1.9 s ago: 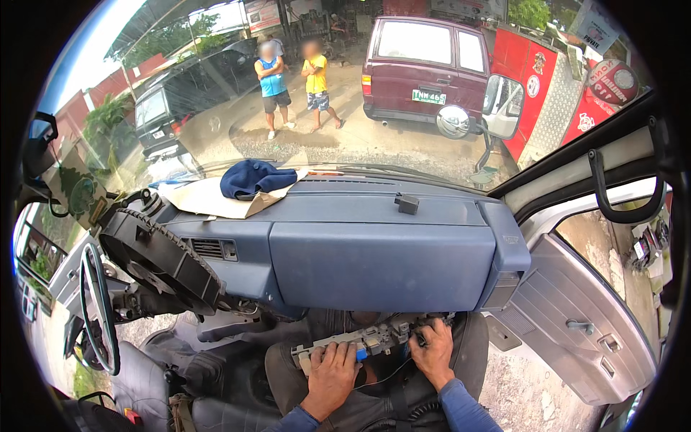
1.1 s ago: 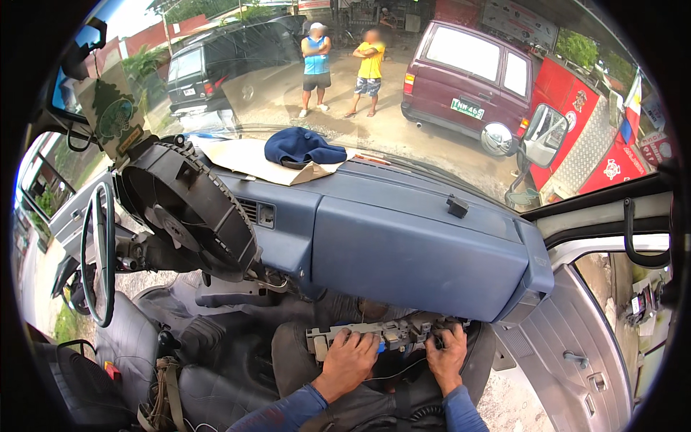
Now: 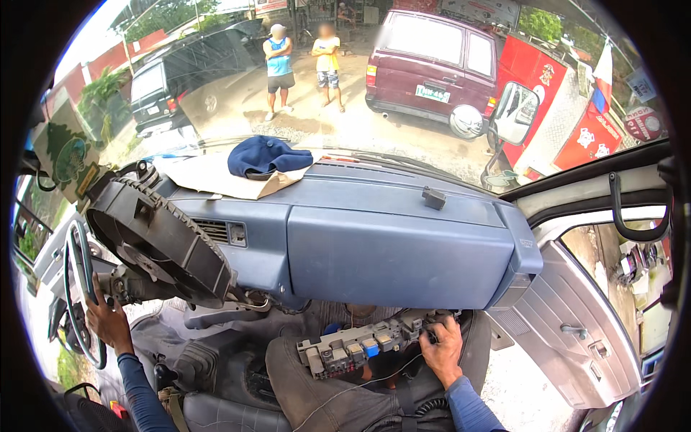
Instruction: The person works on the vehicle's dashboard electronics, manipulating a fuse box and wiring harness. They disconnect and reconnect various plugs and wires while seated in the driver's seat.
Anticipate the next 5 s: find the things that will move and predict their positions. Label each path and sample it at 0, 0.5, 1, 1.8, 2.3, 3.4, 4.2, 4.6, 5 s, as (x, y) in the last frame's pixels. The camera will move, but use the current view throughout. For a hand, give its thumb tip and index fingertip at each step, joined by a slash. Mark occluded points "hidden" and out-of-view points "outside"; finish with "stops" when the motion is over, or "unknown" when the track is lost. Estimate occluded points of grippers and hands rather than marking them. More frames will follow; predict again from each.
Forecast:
long gray fuse box: (376, 337) (374, 339) (376, 340) (379, 336) (385, 335) (388, 325) (392, 326) (388, 329) (386, 330)
thin gray wire: (333, 396) (331, 398) (332, 399) (335, 392) (364, 381) (345, 391) (351, 388) (353, 385) (360, 384)
left hand: (109, 302)/(92, 275) (117, 300)/(102, 287) (114, 294)/(102, 286) (109, 294)/(94, 286) (348, 371)/(350, 352) (358, 344)/(358, 326) (372, 343)/(371, 325) stops
right hand: (425, 333)/(428, 327) (426, 335)/(428, 329) (427, 335)/(430, 330) (419, 333)/(426, 331) (419, 332)/(426, 331) (414, 324)/(414, 318) (412, 327)/(417, 321) (414, 328)/(419, 323) (413, 328)/(420, 328)

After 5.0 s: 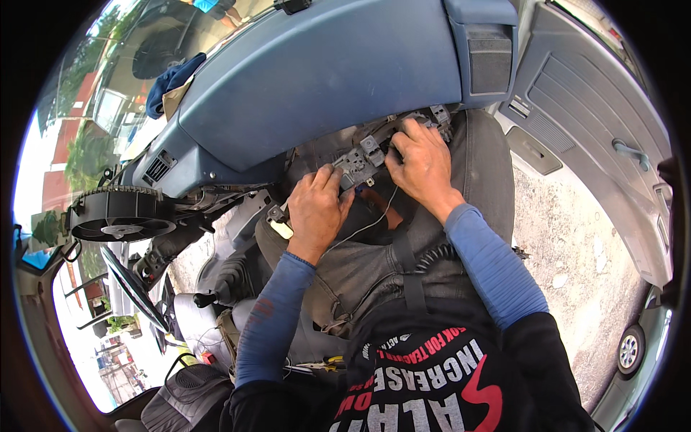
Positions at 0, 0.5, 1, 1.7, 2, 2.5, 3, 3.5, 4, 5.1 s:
thin gray wire: (345, 240) (365, 231) (375, 226) (390, 218) (392, 216) (392, 215) (389, 217) (388, 218) (376, 231) (358, 274)
left hand: (351, 191)/(341, 170) (359, 197)/(348, 176) (366, 197)/(355, 174) (367, 193)/(368, 174) (372, 190)/(370, 178) (373, 193)/(373, 181) (378, 207)/(372, 178) (369, 190)/(370, 180) (363, 192)/(362, 167) (341, 197)/(327, 165)
right hand: (392, 153)/(399, 150) (398, 155)/(405, 153) (404, 157)/(410, 151) (414, 154)/(414, 148) (414, 153)/(416, 149) (414, 155)/(415, 149) (411, 153)/(413, 149) (409, 154)/(412, 149) (422, 148)/(423, 142) (385, 185)/(384, 182)

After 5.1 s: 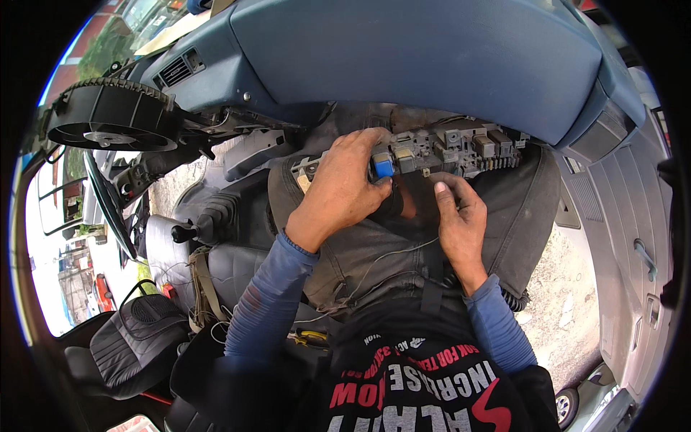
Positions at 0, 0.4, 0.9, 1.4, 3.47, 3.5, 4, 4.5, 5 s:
small dark cube relay: (406, 161) (406, 161) (405, 164) (401, 162) (436, 214) (432, 220) (382, 217) (340, 222) (270, 317)
thin gray wire: (373, 265) (388, 274) (393, 267) (391, 273) (392, 287) (393, 290) (383, 265) (388, 281) (365, 284)
left hand: (386, 177)/(382, 135) (398, 172)/(382, 142) (391, 178)/(383, 150) (391, 173)/(381, 146) (414, 235)/(420, 188) (420, 249)/(426, 201) (383, 239)/(382, 205) (311, 225)/(344, 205) (280, 319)/(265, 312)
right hand: (435, 182)/(431, 177) (415, 183)/(414, 145) (408, 172)/(402, 148) (405, 179)/(399, 145) (421, 230)/(428, 200) (418, 238)/(425, 207) (455, 212)/(436, 199) (504, 207)/(498, 201) (582, 207)/(568, 199)

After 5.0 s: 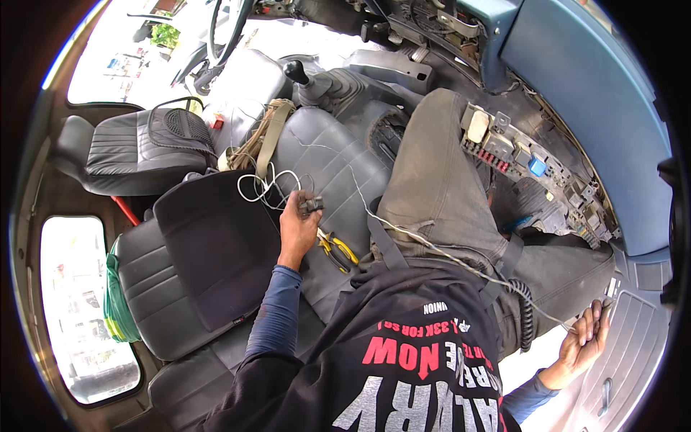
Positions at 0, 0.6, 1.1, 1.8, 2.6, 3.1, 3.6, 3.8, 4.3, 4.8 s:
small dark cube relay: (310, 204) (322, 196) hidden hidden hidden hidden hidden hidden hidden hidden
thin gray wire: (419, 239) (418, 292) (429, 294) (415, 268) (425, 210) (409, 135) (359, 134) (355, 103) (343, 123) (372, 171)
test light with black coiled cord: (526, 313) (526, 313) (526, 313) (535, 320) (612, 285) (494, 186) (451, 142) (432, 115) (414, 123) (458, 49)
left hand: (319, 212)/(310, 196) (331, 205)/(331, 184) (407, 243)/(410, 219) (443, 164)/(456, 176) (382, 117)/(399, 104) (323, 79)/(334, 78) (302, 9)/(306, 12) (294, 6)/(299, 8) (285, 4)/(282, 5) (445, 112)/(446, 82)
right hand: (607, 313)/(604, 301) (553, 330)/(547, 326) (542, 363)/(535, 349) (526, 330)/(520, 317) (577, 285)/(569, 278) (495, 192)/(503, 205) (472, 118)/(490, 133) (448, 74)/(470, 92) (419, 94)/(438, 107) (455, 90)/(461, 102)

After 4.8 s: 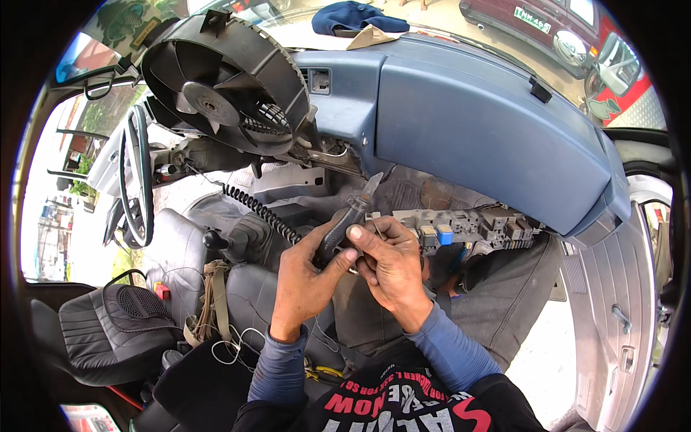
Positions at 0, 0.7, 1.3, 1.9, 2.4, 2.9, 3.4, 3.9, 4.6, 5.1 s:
thin gray wire: (320, 329) (434, 305) (446, 309) (450, 288) (444, 284) (440, 284) (443, 284) (444, 284) (422, 289) (423, 288)
test light with black coiled cord: (339, 231) (428, 247) (435, 257) (436, 253) (435, 251) (438, 250) (438, 249) (436, 248) (439, 234) (439, 234)
left hand: (353, 249)/(342, 217) (426, 265)/(425, 244) (450, 270)/(440, 255) (451, 266)/(438, 252) (447, 264)/(434, 252) (450, 264)/(440, 250) (454, 262)/(443, 246) (451, 262)/(443, 243) (439, 249)/(437, 233) (435, 244)/(435, 235)
right hand: (352, 227)/(361, 233) (491, 280)/(490, 274) (513, 284)/(503, 269) (498, 236)/(502, 240) (494, 233)/(499, 237) (491, 230)/(499, 234) (491, 231)/(498, 232) stops

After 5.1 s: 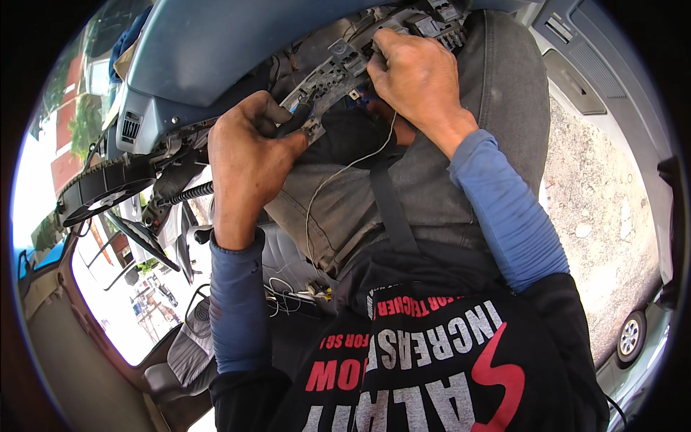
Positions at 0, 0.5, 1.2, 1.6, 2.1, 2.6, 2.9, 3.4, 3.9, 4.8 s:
test light with black coiled cord: (294, 121) (295, 124) (291, 130) (292, 122) (295, 124) (300, 121) (300, 118) (306, 112) stops
left hand: (288, 137)/(280, 130) (294, 139)/(283, 130) (298, 147)/(283, 131) (285, 139)/(279, 127) (295, 137)/(285, 124) (298, 139)/(287, 131) (299, 132)/(286, 130) (309, 125)/(290, 125) (310, 130)/(296, 132) (314, 129)/(296, 133)

